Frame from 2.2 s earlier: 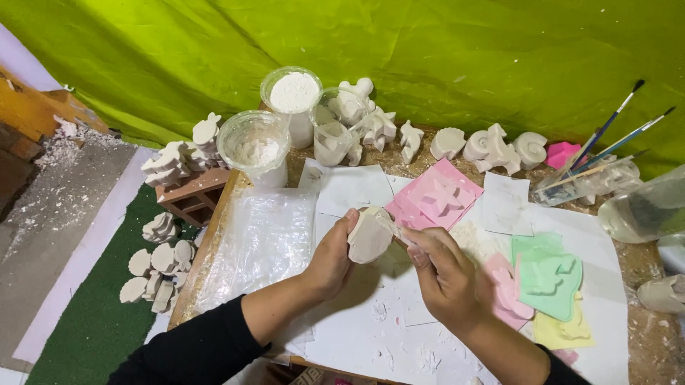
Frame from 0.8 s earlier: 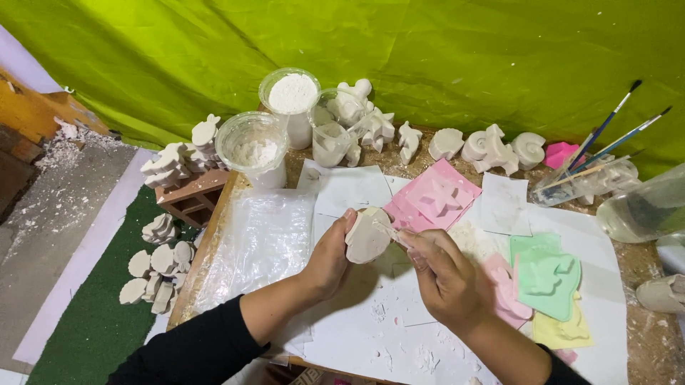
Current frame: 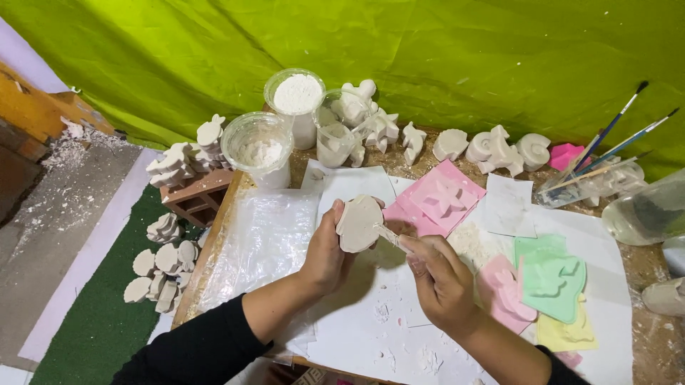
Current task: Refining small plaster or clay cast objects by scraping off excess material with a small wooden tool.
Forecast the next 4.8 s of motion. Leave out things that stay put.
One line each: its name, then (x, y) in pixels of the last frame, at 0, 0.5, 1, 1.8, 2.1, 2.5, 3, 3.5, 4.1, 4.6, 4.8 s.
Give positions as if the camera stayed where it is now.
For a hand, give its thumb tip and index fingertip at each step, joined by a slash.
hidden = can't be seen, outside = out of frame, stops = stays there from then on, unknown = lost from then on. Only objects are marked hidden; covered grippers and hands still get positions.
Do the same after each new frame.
white plaster scallop shell cast: (360, 224) (361, 223) (377, 225) (373, 235) (372, 234) (372, 233) (375, 226) (371, 222) (374, 224) (371, 236) (383, 237)
small wooden scraping tool: (393, 238) (392, 242) (408, 232) (399, 239) (394, 247) (392, 247) (392, 238) (386, 242) (365, 256) (384, 252) (409, 236)
left hand: (339, 200)/(380, 205) (343, 198)/(385, 203) (356, 198)/(395, 210) (372, 210)/(390, 209) (370, 208)/(388, 209) (368, 208)/(389, 208) (371, 208)/(382, 212) (371, 211)/(373, 209) (369, 209)/(376, 209) (370, 225)/(390, 205) (384, 262)/(400, 219)
right hand: (414, 258)/(404, 240) (412, 262)/(403, 242) (419, 248)/(413, 226) (406, 255)/(403, 231) (401, 260)/(396, 239) (402, 261)/(395, 244) (408, 255)/(400, 238) (405, 261)/(397, 245) (398, 269)/(379, 257) (402, 268)/(394, 251) (418, 248)/(411, 230)

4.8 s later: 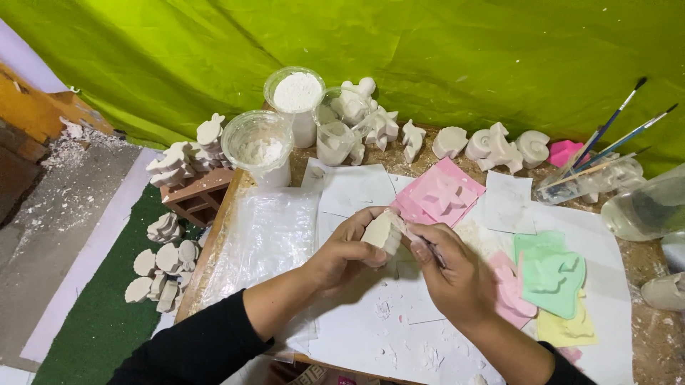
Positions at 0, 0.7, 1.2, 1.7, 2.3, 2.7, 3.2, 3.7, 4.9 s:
white plaster scallop shell cast: (382, 234) (376, 230) (374, 231) (375, 235) (367, 234) (361, 227) (356, 227) (354, 225) (363, 224)
small wooden scraping tool: (408, 233) (401, 242) (400, 238) (391, 235) (387, 239) (379, 242) (379, 241) (382, 239) (388, 232)
left hand: (383, 258)/(399, 216) (376, 257)/(395, 212) (371, 261)/(394, 211) (364, 221)/(392, 229) (361, 206)/(394, 221) (350, 204)/(382, 212) (337, 213)/(370, 202) (326, 210)/(362, 196) (351, 205)/(366, 186)
right hand: (418, 245)/(410, 227) (412, 258)/(408, 240) (417, 257)/(413, 239) (405, 259)/(397, 239) (413, 247)/(397, 237) (414, 257)/(392, 243) (397, 261)/(387, 242) (400, 261)/(394, 240) (404, 252)/(396, 230)

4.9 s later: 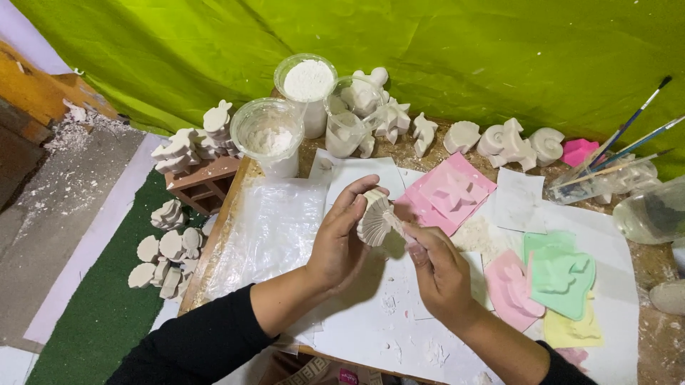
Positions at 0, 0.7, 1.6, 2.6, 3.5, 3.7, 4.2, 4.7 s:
white plaster scallop shell cast: (374, 218) (366, 221) (376, 235) (372, 235) (367, 225) (370, 234) (378, 247) (378, 249)
small wooden scraping tool: (399, 228) (387, 236) (406, 225) (395, 236) (394, 231) (388, 231) (384, 250) (385, 246)
left hand: (363, 199)/(378, 180) (354, 188)/(373, 196) (380, 200)/(397, 216) (374, 200)/(396, 223) (352, 196)/(380, 202) (364, 203)/(390, 212) (381, 216)/(401, 232) (383, 213)/(398, 228)
right hand: (415, 248)/(407, 226) (401, 253)/(390, 231) (436, 234)/(415, 224) (424, 246)/(396, 234) (416, 245)/(394, 235) (419, 240)/(397, 228) (414, 248)/(392, 249) (418, 246)/(394, 245)

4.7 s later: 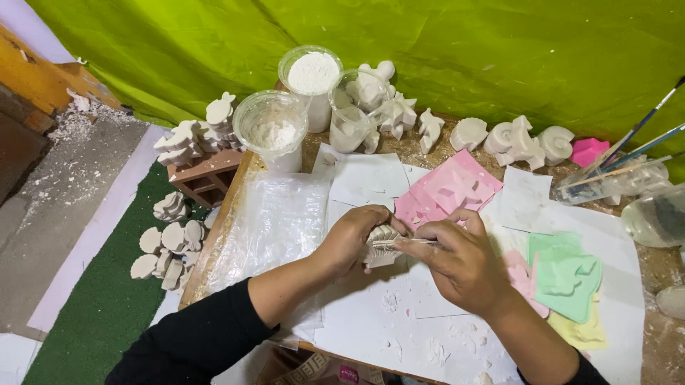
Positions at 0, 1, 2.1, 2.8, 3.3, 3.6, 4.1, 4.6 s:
white plaster scallop shell cast: (382, 246) (382, 238) (377, 234) (381, 242) (384, 252) (385, 251) (376, 236) (369, 217)
left hand: (388, 210)/(403, 225) (379, 202)/(399, 217) (371, 209)/(402, 215) (384, 208)/(407, 234) (387, 202)/(404, 242) (387, 199)/(404, 242) (370, 183)/(396, 222) (359, 174)/(387, 203)
right hand: (423, 245)/(399, 243) (436, 242)/(409, 235) (423, 245)/(402, 242) (422, 247)/(399, 246) (411, 252)/(390, 254) (413, 251)/(389, 253) (416, 256)/(393, 257) (419, 250)/(400, 236)

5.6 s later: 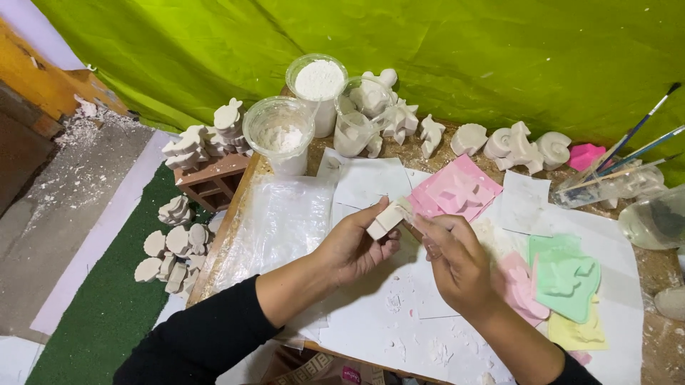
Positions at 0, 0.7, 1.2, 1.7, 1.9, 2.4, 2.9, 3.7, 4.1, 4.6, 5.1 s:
small wooden scraping tool: (410, 218) (401, 224) (415, 215) (395, 232) (394, 232) (393, 236) (384, 243) (412, 231) (416, 229) (417, 228) (416, 244)
left hand: (388, 197)/(399, 213) (389, 202)/(405, 201) (390, 195)/(413, 212) (385, 200)/(404, 226) (385, 199)/(404, 226) (387, 202)/(400, 224) (385, 202)/(404, 221) (391, 215)/(409, 214) (398, 233)/(414, 208) (399, 241)/(413, 209) (398, 244)/(414, 217)
right hand: (433, 239)/(415, 219) (426, 244)/(406, 226) (439, 234)/(423, 217) (424, 246)/(403, 230) (421, 244)/(400, 228) (422, 249)/(403, 233) (419, 250)/(397, 238) (430, 252)/(423, 231) (431, 244)/(421, 224) (437, 246)/(425, 227) (431, 266)/(422, 241)

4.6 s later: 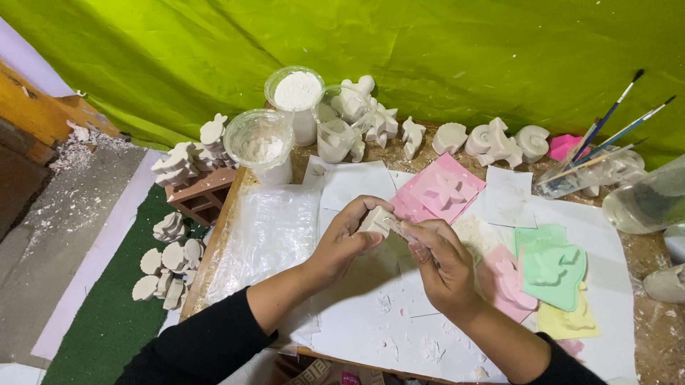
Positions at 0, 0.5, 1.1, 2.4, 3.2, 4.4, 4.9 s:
white plaster scallop shell cast: (377, 225) (376, 229) (377, 234) (360, 226) (361, 226) (360, 216) (386, 230)
small wooden scraping tool: (397, 228) (396, 243) (405, 232) (366, 248) (365, 244) (388, 283) hidden
left hand: (379, 241)/(393, 210) (377, 245)/(392, 217) (374, 246)/(394, 224) (347, 197)/(375, 209) (345, 199)/(371, 209) (345, 191)/(373, 196) (389, 227)/(386, 207)
right hand: (417, 244)/(404, 226) (412, 264)/(402, 240) (417, 255)/(411, 231) (397, 259)/(374, 243) (398, 258)/(376, 242) (411, 275)/(403, 280) (375, 260)/(391, 210)

